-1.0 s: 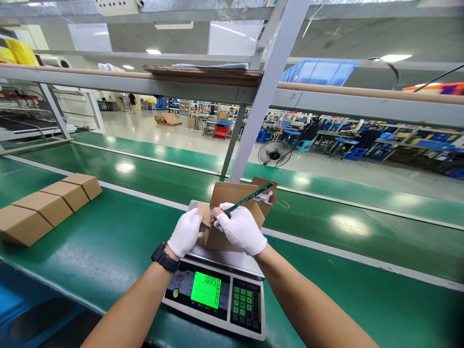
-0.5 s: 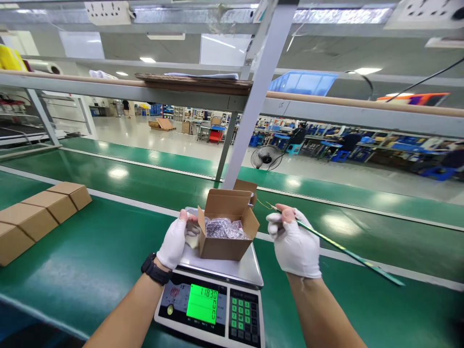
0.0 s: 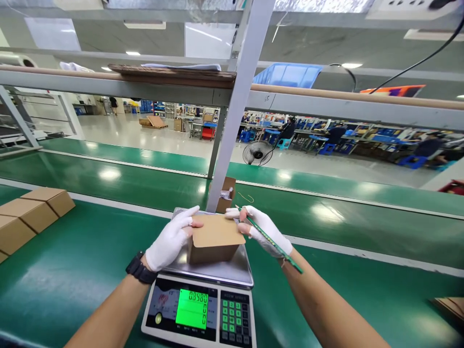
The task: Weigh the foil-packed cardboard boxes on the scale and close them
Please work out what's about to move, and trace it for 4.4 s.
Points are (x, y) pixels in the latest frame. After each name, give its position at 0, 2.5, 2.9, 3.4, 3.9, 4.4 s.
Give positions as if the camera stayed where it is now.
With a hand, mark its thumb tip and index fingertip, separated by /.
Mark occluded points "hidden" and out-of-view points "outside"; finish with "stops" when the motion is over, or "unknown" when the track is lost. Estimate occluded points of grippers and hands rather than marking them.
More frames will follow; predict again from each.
small brown cardboard box: (216, 238) (71, 213) stops
small brown cardboard box: (226, 194) hidden (181, 202) (209, 220) stops
green pencil: (272, 242) (258, 262) (256, 260) (270, 281) (295, 283) (282, 234)
right hand: (236, 228)/(241, 223) (253, 242)/(252, 246) (251, 244)/(250, 247) (259, 259)/(258, 259) (268, 258)/(264, 263) (223, 214)/(214, 219)

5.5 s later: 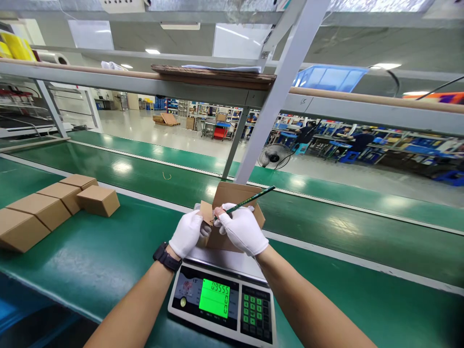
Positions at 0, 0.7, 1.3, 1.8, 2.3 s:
small brown cardboard box: (233, 218) (233, 217) (229, 222) (228, 230) (230, 230)
green pencil: (246, 201) (249, 202) (274, 226) (279, 245) (285, 233)
left hand: (204, 212)/(209, 221) (204, 211)/(208, 222) (227, 211)/(219, 199) (225, 227)/(226, 217) (228, 235)/(228, 220)
right hand: (217, 209)/(218, 220) (219, 207)/(220, 222) (247, 213)/(244, 206) (250, 237)/(247, 224) (248, 216)/(244, 218)

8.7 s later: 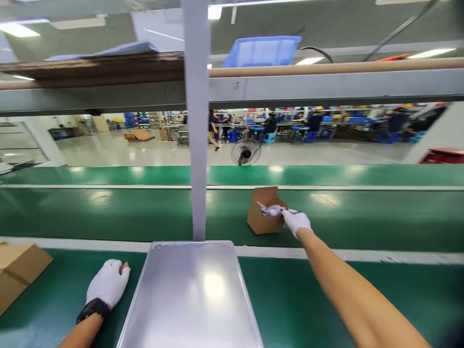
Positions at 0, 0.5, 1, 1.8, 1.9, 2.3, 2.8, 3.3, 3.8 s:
small brown cardboard box: (266, 213) (239, 241) (215, 255) (208, 252) (207, 253) (214, 255) (214, 255) stops
green pencil: (291, 211) (300, 254) outside hidden (250, 323) (210, 281) (210, 281) (210, 282) (255, 287)
left hand: (125, 263)/(121, 278) (121, 267)/(118, 278) (99, 321)/(105, 330) (163, 275)/(158, 298) (154, 275)/(162, 300) (153, 290)/(164, 304) (151, 291)/(166, 301) (152, 292)/(168, 301) (185, 291)/(182, 250)
right hand: (281, 211)/(280, 213) (265, 242)/(272, 253) (287, 341)/(285, 328) outside/(193, 334) (175, 325)/(179, 330) (158, 294)/(165, 312) (158, 291)/(168, 310) (158, 301)/(172, 321) (222, 272)/(214, 253)

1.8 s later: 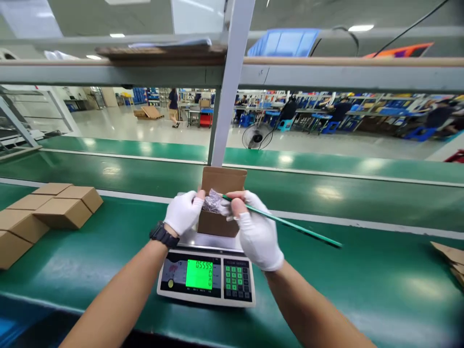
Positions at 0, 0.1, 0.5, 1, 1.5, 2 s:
green pencil: (286, 222) (255, 196) (233, 191) (234, 191) (234, 189) (257, 205)
left hand: (203, 194)/(198, 208) (196, 195)/(200, 209) (196, 202)/(200, 212) (196, 201)/(201, 211) (197, 201)/(203, 211) (217, 200)/(210, 188)
right hand: (236, 201)/(227, 202) (220, 196)/(218, 207) (205, 196)/(206, 208) (204, 195)/(207, 208) (206, 196)/(211, 209) (237, 195)/(231, 191)

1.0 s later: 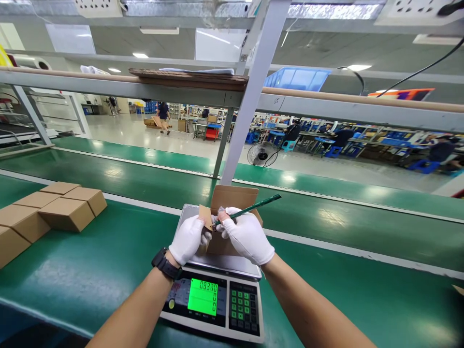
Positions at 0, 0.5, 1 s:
green pencil: (248, 210) (250, 208) (269, 226)
left hand: (207, 215)/(211, 226) (208, 216)/(212, 226) (229, 216)/(221, 203)
right hand: (218, 210)/(219, 224) (221, 212)/(223, 226) (250, 214)/(242, 208)

